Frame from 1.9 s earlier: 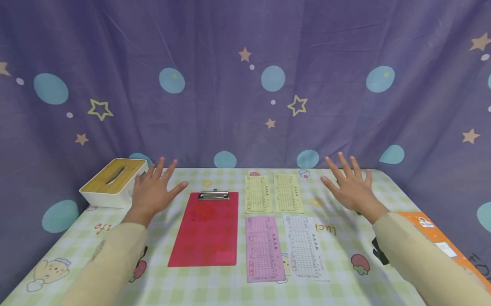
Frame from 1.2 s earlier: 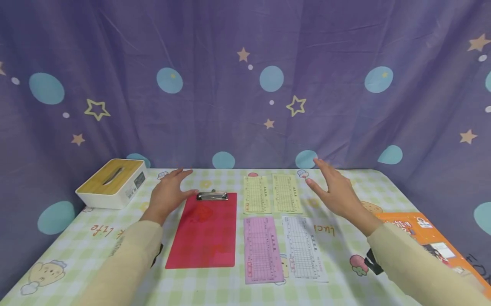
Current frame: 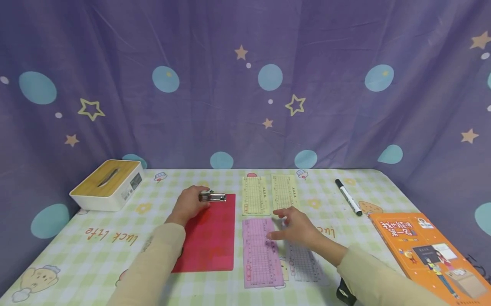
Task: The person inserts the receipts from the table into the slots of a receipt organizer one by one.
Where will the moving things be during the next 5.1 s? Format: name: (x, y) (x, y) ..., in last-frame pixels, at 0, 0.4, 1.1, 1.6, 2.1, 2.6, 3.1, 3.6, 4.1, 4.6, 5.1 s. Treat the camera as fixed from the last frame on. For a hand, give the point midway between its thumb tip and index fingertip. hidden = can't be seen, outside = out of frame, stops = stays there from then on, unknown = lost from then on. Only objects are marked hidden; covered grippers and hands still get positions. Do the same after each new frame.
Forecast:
red clipboard: (203, 230) (203, 231) (205, 237) (206, 239) (206, 239) (206, 239) (206, 239) (206, 240) (206, 239) stops
right hand: (265, 225) (262, 231) (261, 234) (261, 232) stops

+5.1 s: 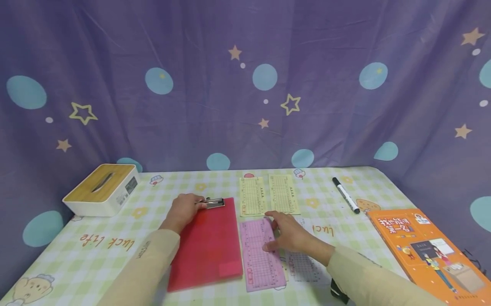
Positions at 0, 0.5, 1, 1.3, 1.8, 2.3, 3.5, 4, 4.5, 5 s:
pink receipt: (261, 253) (261, 253) (261, 253) (262, 254) (261, 253) (264, 234) (221, 256) (220, 254) (214, 251) (209, 242)
right hand: (258, 231) (258, 231) (258, 231) (258, 231) (258, 230) (263, 225) (210, 243) (230, 238) (223, 236) (218, 235)

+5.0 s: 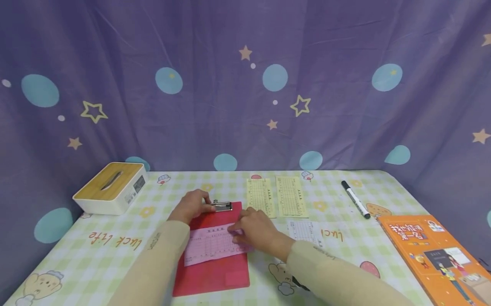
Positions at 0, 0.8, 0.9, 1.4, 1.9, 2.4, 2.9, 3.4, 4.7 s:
pink receipt: (216, 243) (215, 226) (215, 225) (214, 219) stops
right hand: (225, 236) (222, 219) (221, 217) (220, 214) (219, 214) (220, 214) (224, 216) (244, 212) (309, 232)

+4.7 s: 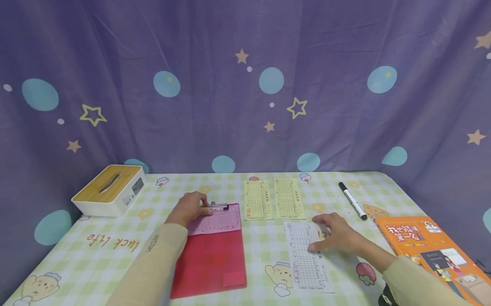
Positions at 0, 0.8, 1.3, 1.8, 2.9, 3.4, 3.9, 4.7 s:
white receipt: (308, 254) (308, 254) (308, 254) (308, 254) (307, 253) (307, 249) (305, 252) (299, 247)
right hand: (305, 233) (305, 237) (304, 237) (304, 237) (311, 249) (305, 241) (308, 251) (295, 233)

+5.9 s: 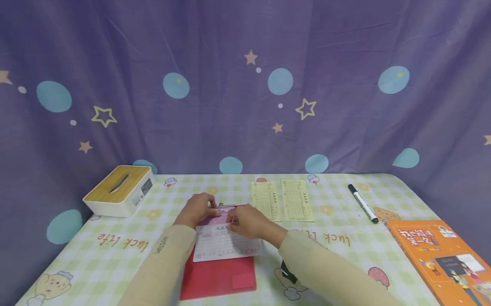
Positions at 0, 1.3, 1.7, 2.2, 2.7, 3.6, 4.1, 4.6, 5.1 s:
white receipt: (227, 241) (220, 237) (220, 233) (219, 231) (221, 227) stops
right hand: (223, 228) (232, 225) (232, 222) (231, 221) (230, 215) stops

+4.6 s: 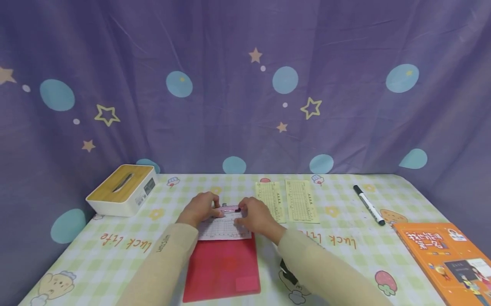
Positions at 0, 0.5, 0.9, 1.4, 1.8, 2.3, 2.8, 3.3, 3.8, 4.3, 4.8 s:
right hand: (232, 216) (231, 213) (231, 211) (237, 211) (239, 211) (239, 212) (236, 216) (238, 216) (240, 215) (263, 203) (274, 211)

